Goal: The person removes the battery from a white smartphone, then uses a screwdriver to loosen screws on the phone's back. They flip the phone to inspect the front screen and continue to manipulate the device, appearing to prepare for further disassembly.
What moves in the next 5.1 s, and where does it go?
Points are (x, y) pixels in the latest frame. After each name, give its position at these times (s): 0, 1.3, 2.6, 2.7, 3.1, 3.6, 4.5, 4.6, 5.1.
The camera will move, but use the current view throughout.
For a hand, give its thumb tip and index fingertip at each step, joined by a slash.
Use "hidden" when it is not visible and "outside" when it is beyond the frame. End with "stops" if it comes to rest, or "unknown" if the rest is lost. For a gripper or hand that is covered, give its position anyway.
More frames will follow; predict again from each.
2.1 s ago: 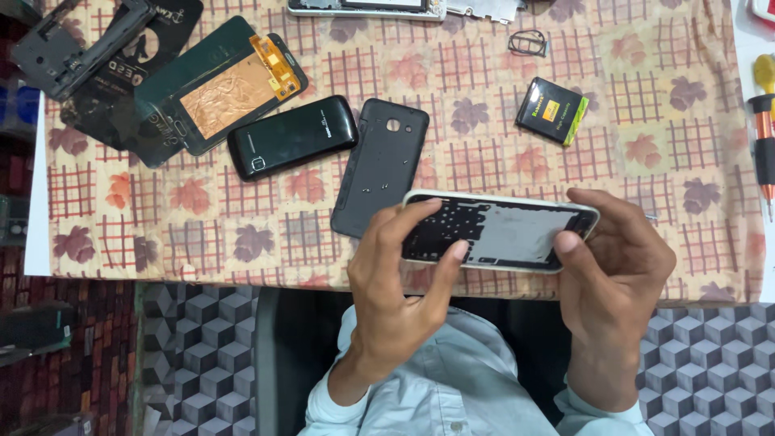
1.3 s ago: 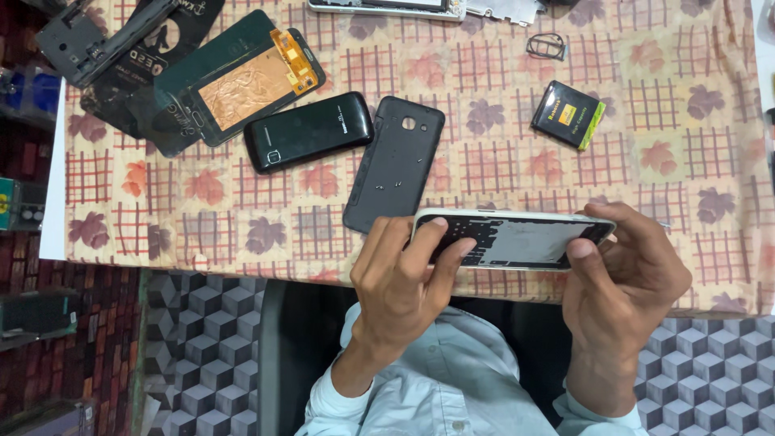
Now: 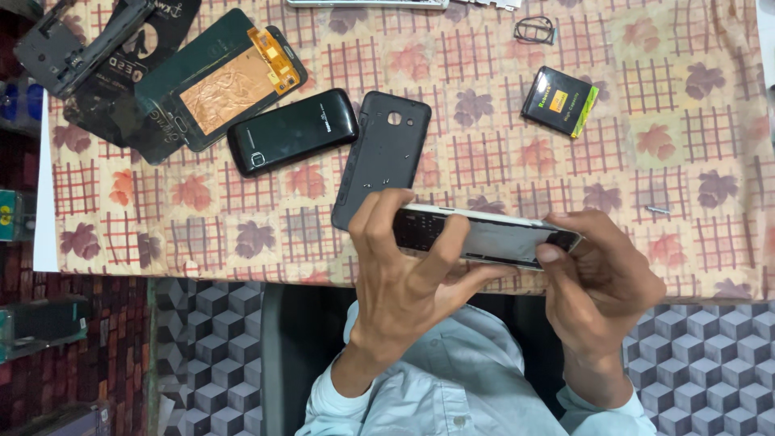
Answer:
white smartphone frame: (482, 237) (484, 280) (489, 314) (489, 313) (485, 303) (481, 292) (516, 272) stops
left hand: (506, 273)/(464, 221) (505, 296)/(466, 243) (495, 355)/(489, 254) (493, 352)/(486, 252) (495, 344)/(480, 248) (491, 325)/(469, 243) (513, 290)/(483, 240) (514, 290)/(483, 239) (509, 290)/(478, 246)
right hand: (548, 240)/(566, 213) (576, 296)/(561, 246) (558, 360)/(576, 345) (545, 368)/(575, 357) (523, 366)/(588, 366) (507, 346)/(563, 360) (688, 295)/(540, 250) (697, 303)/(541, 252) (685, 310)/(528, 263)

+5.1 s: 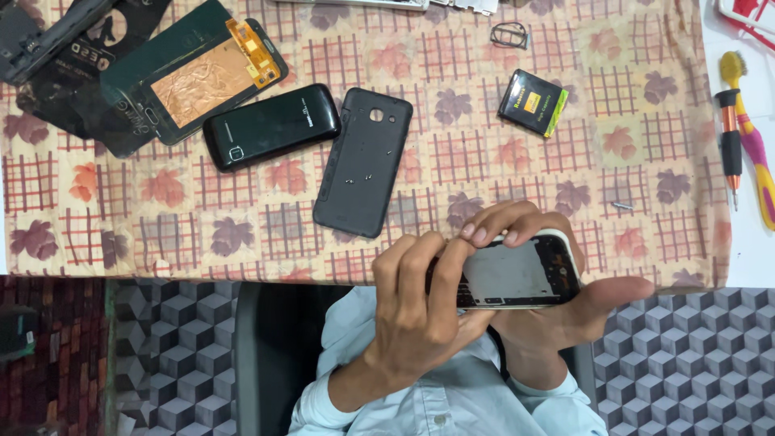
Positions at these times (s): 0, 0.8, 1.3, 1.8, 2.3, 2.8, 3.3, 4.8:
white smartphone frame: (496, 271) (535, 256) (537, 251) (545, 251) (539, 248) (533, 253) (532, 256) (486, 260)
left hand: (491, 284)/(461, 240) (475, 286)/(446, 241) (473, 284)/(449, 235) (479, 306)/(447, 236) (451, 285)/(446, 231) (459, 300)/(442, 249) (457, 306)/(443, 256) (406, 277)/(405, 222)
right hand: (654, 295)/(510, 256) (699, 283)/(576, 249) (698, 280)/(577, 249) (689, 258)/(588, 243) (675, 241)/(588, 225) (671, 245)/(575, 228) (678, 248)/(571, 233) (536, 270)/(548, 219)

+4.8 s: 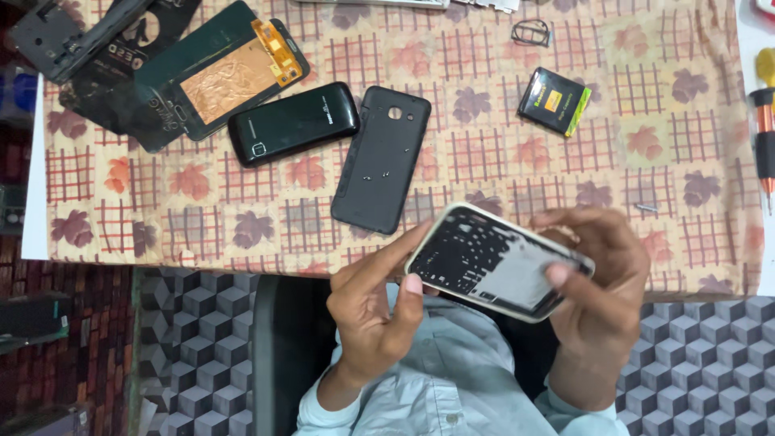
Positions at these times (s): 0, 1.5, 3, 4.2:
white smartphone frame: (499, 262) (469, 289) (467, 282) (467, 290)
left hand: (417, 276)/(418, 222) (428, 238)/(419, 233) (494, 268)/(480, 249) (471, 250)/(466, 236)
right hand: (551, 273)/(564, 222) (485, 306)/(490, 279) (486, 297)/(489, 269) (487, 296)/(478, 263)

